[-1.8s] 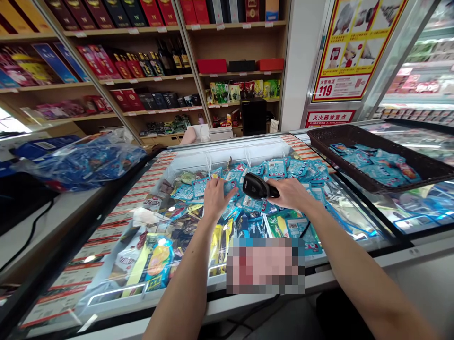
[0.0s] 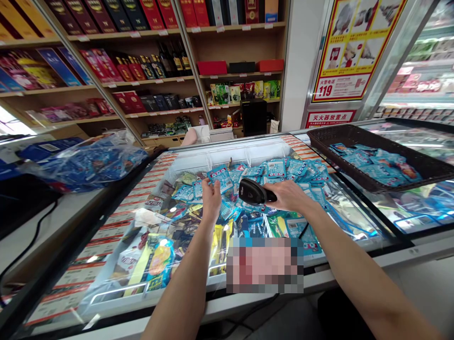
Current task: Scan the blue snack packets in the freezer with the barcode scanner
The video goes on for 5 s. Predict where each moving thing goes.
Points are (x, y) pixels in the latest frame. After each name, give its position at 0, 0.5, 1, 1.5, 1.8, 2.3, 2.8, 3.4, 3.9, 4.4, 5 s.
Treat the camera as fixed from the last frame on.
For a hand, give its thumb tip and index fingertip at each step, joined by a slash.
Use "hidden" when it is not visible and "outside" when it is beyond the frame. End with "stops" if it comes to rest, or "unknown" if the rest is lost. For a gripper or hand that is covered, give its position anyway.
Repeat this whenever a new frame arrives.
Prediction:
black barcode scanner: (255, 192) (259, 186) (261, 183) (262, 181) (261, 183) (259, 188) (257, 191) (258, 191) (258, 191) (260, 189) (262, 186)
blue snack packet: (219, 179) (207, 179) (201, 190) (201, 190) (201, 190) (201, 190) (201, 190) (201, 190) (201, 190) hidden hidden
blue snack packet: hidden hidden (240, 191) (242, 193) (240, 194) (232, 178) (231, 178) (231, 177) (231, 177) (213, 178) (203, 189)
left hand: (219, 181)/(215, 180) (207, 182)/(202, 180) (221, 186)/(215, 175) (253, 206)/(254, 190) (246, 197)/(242, 188) (229, 184)/(224, 185) (229, 184)/(224, 184) (230, 184)/(225, 184) (230, 185)/(225, 184) (213, 184)/(208, 183) (239, 192)/(238, 192)
right hand: (267, 202)/(265, 192) (269, 195)/(269, 187) (271, 193)/(272, 184) (272, 191)/(272, 182) (271, 193)/(272, 184) (268, 196)/(268, 188) (267, 200)/(265, 191) (269, 200)/(268, 192) (269, 200)/(268, 193) (270, 197)/(270, 190) (271, 194)/(271, 187)

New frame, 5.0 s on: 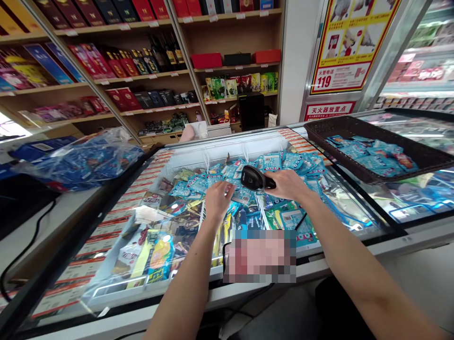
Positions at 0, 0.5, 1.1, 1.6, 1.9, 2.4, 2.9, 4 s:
black barcode scanner: (257, 179) (256, 179) (255, 179) (257, 177) (255, 180) (251, 188) (250, 189) (253, 185)
blue snack packet: hidden hidden (235, 190) (234, 190) (224, 184) (218, 177) (219, 176) (204, 185)
left hand: (234, 187)/(233, 186) (238, 188)/(236, 185) (245, 194)/(238, 183) (242, 189)/(239, 184) (220, 179)/(217, 180) (214, 178)/(209, 177) (215, 178)/(210, 178) (229, 189)/(223, 178)

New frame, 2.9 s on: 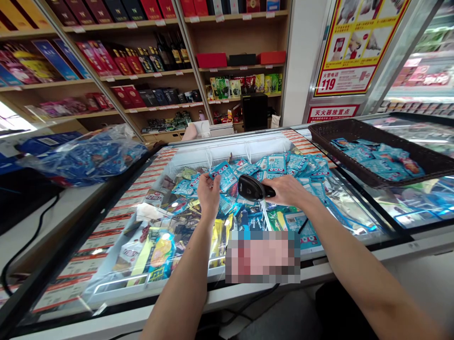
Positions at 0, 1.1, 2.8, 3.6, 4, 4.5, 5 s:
black barcode scanner: (255, 189) (257, 185) (261, 176) (256, 185) (256, 185) (256, 186) (260, 179)
blue snack packet: (224, 176) (208, 183) (196, 192) (196, 192) (196, 192) (196, 192) hidden
blue snack packet: hidden hidden (227, 180) (226, 174) (226, 174) (226, 174) (205, 175)
left hand: (219, 177)/(214, 177) (233, 188)/(227, 177) (225, 179)/(220, 177) (227, 179)/(221, 174) (227, 179)/(220, 173) (227, 179)/(220, 174) (206, 178)/(198, 173)
right hand: (266, 196)/(265, 188) (268, 193)/(267, 186) (270, 186)/(272, 178) (267, 193)/(266, 186) (267, 193)/(266, 186) (266, 195)/(266, 187) (269, 189)/(271, 182)

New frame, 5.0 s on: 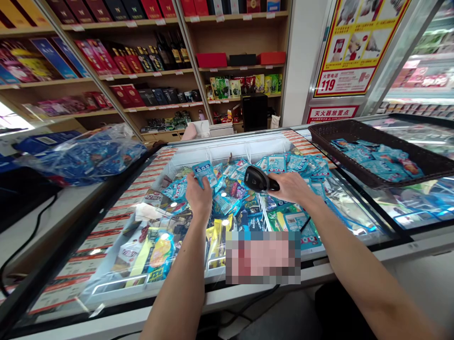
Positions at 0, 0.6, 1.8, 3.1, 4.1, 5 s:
blue snack packet: (205, 175) (199, 182) (194, 187) stops
blue snack packet: hidden hidden (233, 177) (221, 171) (226, 173) (226, 173)
left hand: (206, 178)/(198, 173) (218, 187)/(219, 182) (244, 183)/(243, 181) (220, 175)/(219, 173) (228, 178)/(224, 173) (230, 178)/(227, 173)

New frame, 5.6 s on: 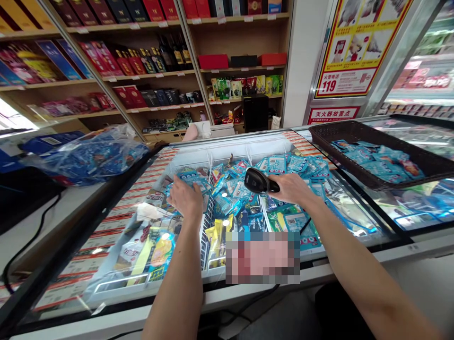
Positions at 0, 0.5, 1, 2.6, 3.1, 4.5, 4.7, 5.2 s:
blue snack packet: hidden (241, 190) (236, 188) (222, 175) (226, 175) (201, 180) (196, 185) (196, 185)
left hand: (195, 184)/(177, 175) (226, 184)/(224, 174) (248, 197)/(248, 181) (222, 177)/(211, 177) (226, 179)/(214, 178) (209, 184)/(201, 171) (226, 188)/(229, 183) (214, 189)/(224, 180)

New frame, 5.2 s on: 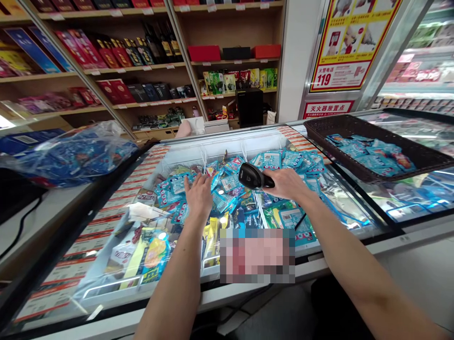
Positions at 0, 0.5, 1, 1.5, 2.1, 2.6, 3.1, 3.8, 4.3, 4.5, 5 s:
black barcode scanner: (255, 177) (254, 177) (254, 178) (253, 178) (251, 180) (251, 181) (252, 179) (256, 176) (271, 170) (279, 175) (281, 172)
blue snack packet: hidden (225, 183) (223, 180) (215, 170) (216, 169) (216, 170) (208, 177) (196, 185) stops
left hand: (207, 187)/(216, 178) (231, 188)/(230, 179) (230, 187)/(222, 173) (216, 175)/(214, 174) (221, 175)/(216, 172) (222, 176)/(217, 173) unknown
right hand: (264, 186)/(264, 178) (264, 187)/(264, 178) (264, 188)/(265, 180) (263, 188)/(264, 181) (263, 190)/(262, 182) (262, 190)/(261, 182) (263, 188)/(263, 181) (266, 186)/(267, 178) (281, 181)/(282, 173) (290, 185)/(289, 177) (292, 183)/(290, 175)

